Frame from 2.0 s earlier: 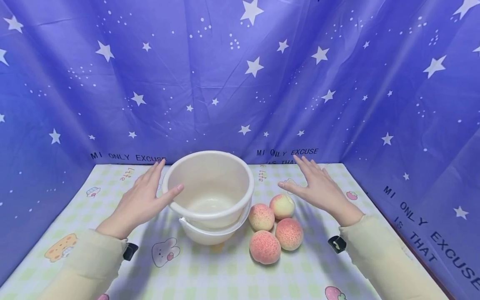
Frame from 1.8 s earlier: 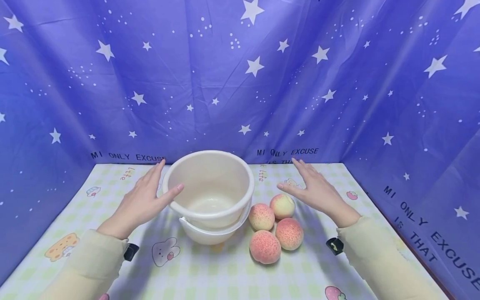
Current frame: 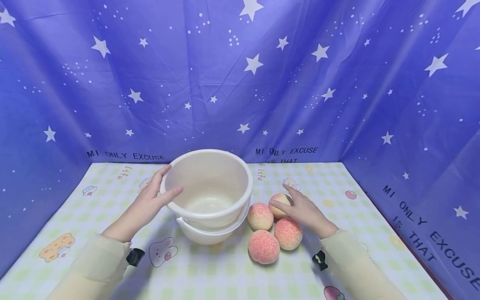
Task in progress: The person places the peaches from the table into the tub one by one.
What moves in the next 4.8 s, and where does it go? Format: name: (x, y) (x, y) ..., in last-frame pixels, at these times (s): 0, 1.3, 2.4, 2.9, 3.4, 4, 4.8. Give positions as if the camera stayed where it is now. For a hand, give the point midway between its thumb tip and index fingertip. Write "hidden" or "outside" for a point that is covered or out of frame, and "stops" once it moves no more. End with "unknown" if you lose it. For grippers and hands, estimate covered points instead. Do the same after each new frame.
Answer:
pale yellow and pink peach: (281, 207) (281, 207) (281, 205) (283, 203) (283, 198) (286, 191) (287, 184)
right hand: (285, 192) (280, 195) (281, 199) (283, 195) (285, 189) (287, 183) (289, 176)

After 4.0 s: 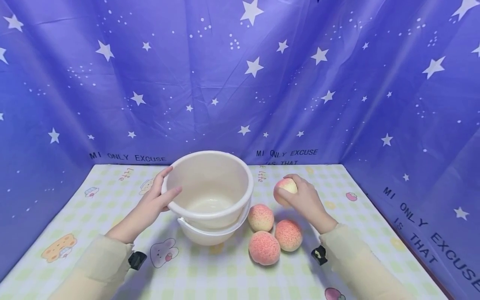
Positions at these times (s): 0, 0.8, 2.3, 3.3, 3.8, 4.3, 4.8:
pale yellow and pink peach: (286, 192) (287, 185) (284, 171) (279, 163) (272, 162) (264, 162) (257, 162)
right hand: (287, 184) (289, 177) (285, 163) (279, 157) (272, 154) (264, 154) (256, 154)

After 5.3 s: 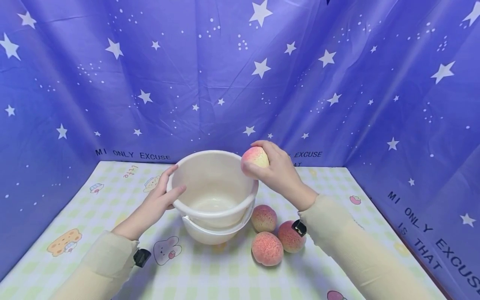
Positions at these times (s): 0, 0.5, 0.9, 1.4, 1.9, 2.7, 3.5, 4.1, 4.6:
pale yellow and pink peach: (256, 163) (248, 163) (243, 165) (238, 167) (232, 169) (225, 171) (220, 174) (217, 176) (205, 205)
right hand: (254, 155) (246, 157) (241, 159) (235, 160) (228, 164) (220, 168) (214, 171) (213, 175) (213, 175)

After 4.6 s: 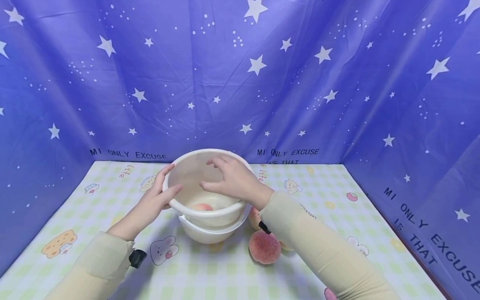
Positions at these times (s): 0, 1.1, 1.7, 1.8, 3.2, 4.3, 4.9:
right hand: (209, 174) (225, 165) (235, 167) (236, 167) (253, 175) (264, 176) (266, 180)

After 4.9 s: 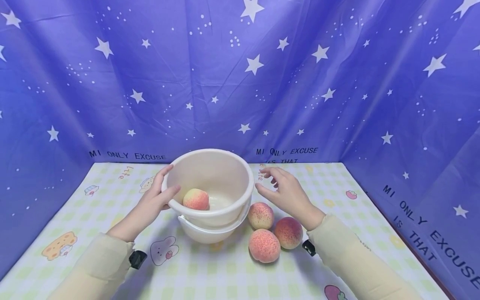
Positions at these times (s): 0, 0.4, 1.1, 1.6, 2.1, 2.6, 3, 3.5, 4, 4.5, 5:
right hand: (264, 179) (265, 184) (265, 192) (264, 198) (262, 201) (260, 204) (259, 206) (258, 207) (257, 208) (256, 211) (256, 212)

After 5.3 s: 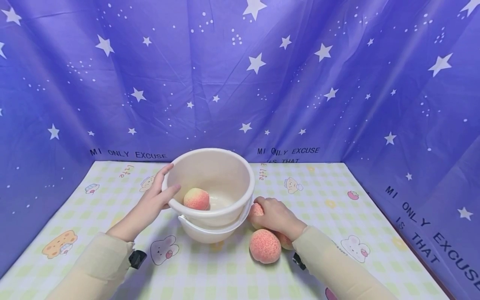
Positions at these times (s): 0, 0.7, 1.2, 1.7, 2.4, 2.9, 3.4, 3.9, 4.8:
speckled pink and yellow peach: (261, 216) (261, 214) (262, 212) (264, 210) (266, 205) (269, 201) (269, 198) (270, 193) (271, 184)
right hand: (258, 212) (259, 211) (259, 208) (260, 207) (264, 200) (266, 194) (268, 190) (268, 185) (270, 175)

